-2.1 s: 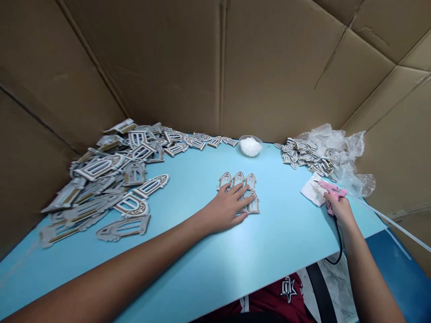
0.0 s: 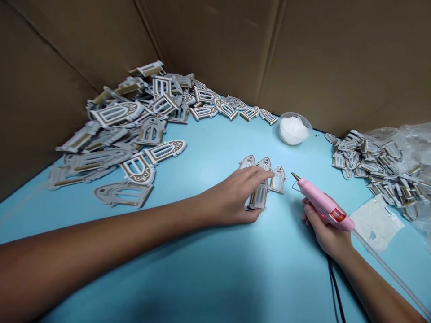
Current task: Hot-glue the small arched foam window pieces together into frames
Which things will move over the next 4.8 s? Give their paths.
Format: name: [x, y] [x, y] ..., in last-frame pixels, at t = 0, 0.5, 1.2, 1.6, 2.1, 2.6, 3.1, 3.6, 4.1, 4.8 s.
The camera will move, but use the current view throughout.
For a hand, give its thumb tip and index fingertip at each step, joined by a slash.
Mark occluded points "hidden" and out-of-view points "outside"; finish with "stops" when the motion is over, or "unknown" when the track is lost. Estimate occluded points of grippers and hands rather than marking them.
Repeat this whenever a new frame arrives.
pink hot glue gun: [323, 204] [321, 205] [303, 223] [302, 224] [301, 226] [301, 226] [300, 227] [300, 226] [300, 227] [297, 231]
small arched foam window piece: [259, 195] [256, 191] [261, 200] [263, 201] stops
left hand: [259, 208]/[275, 178] [257, 206]/[270, 170] [257, 224]/[274, 176] [256, 221]/[275, 178] [258, 225]/[278, 181] stops
right hand: [303, 207]/[302, 201] [302, 206]/[302, 206] [295, 223]/[295, 228] [293, 223]/[297, 231] [293, 224]/[297, 232] [293, 225]/[298, 233] [294, 224]/[298, 234] [294, 225]/[296, 232] [294, 226]/[290, 227] [297, 229]/[291, 232]

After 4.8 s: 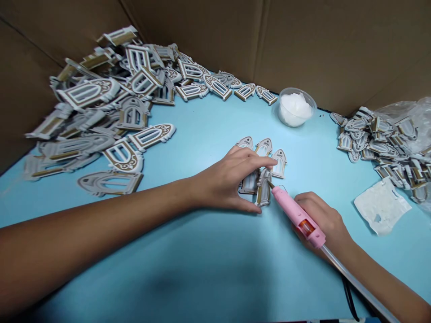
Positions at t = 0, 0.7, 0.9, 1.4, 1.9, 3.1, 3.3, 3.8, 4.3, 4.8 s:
pink hot glue gun: [299, 217] [330, 185] [333, 185] [336, 182] [334, 184] [308, 214] stops
small arched foam window piece: [264, 188] [266, 199] [271, 184] [272, 204] [266, 202] [266, 193] stops
left hand: [260, 211]/[276, 167] [263, 225]/[278, 190] [269, 190]/[266, 165] [260, 206]/[275, 178] [262, 216]/[256, 195] [263, 214]/[271, 182] stops
right hand: [299, 215]/[293, 217] [323, 189]/[324, 190] [324, 190]/[324, 189] [327, 186]/[327, 187] [325, 189]/[324, 189] [298, 213]/[306, 223] [298, 212]/[307, 224] [298, 213]/[308, 225] [298, 213]/[308, 225] [299, 212]/[296, 216]

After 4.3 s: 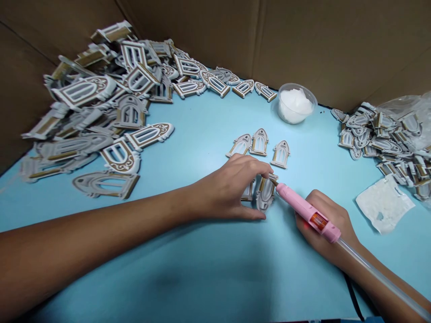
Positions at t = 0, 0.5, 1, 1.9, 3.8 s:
pink hot glue gun: [309, 214] [308, 213] [306, 213] [336, 175] [415, 231]
small arched foam window piece: [267, 191] [265, 190] [266, 189] [267, 199] [293, 192]
left hand: [263, 215]/[268, 182] [264, 213]/[268, 181] [265, 212]/[267, 182] [262, 223]/[263, 198] [291, 218]/[292, 175]
right hand: [299, 211]/[309, 223] [299, 211]/[296, 214] [299, 213]/[295, 213] [330, 183]/[330, 183] [402, 243]/[400, 232]

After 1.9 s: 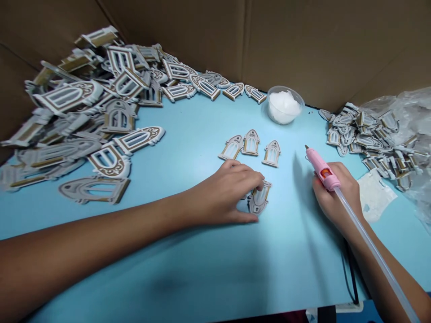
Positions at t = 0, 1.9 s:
pink hot glue gun: [323, 170] [397, 218]
small arched foam window piece: [259, 196] [283, 188]
left hand: [256, 220]/[255, 196] [282, 213]/[282, 172]
right hand: [319, 178]/[318, 179] [385, 230]/[385, 221]

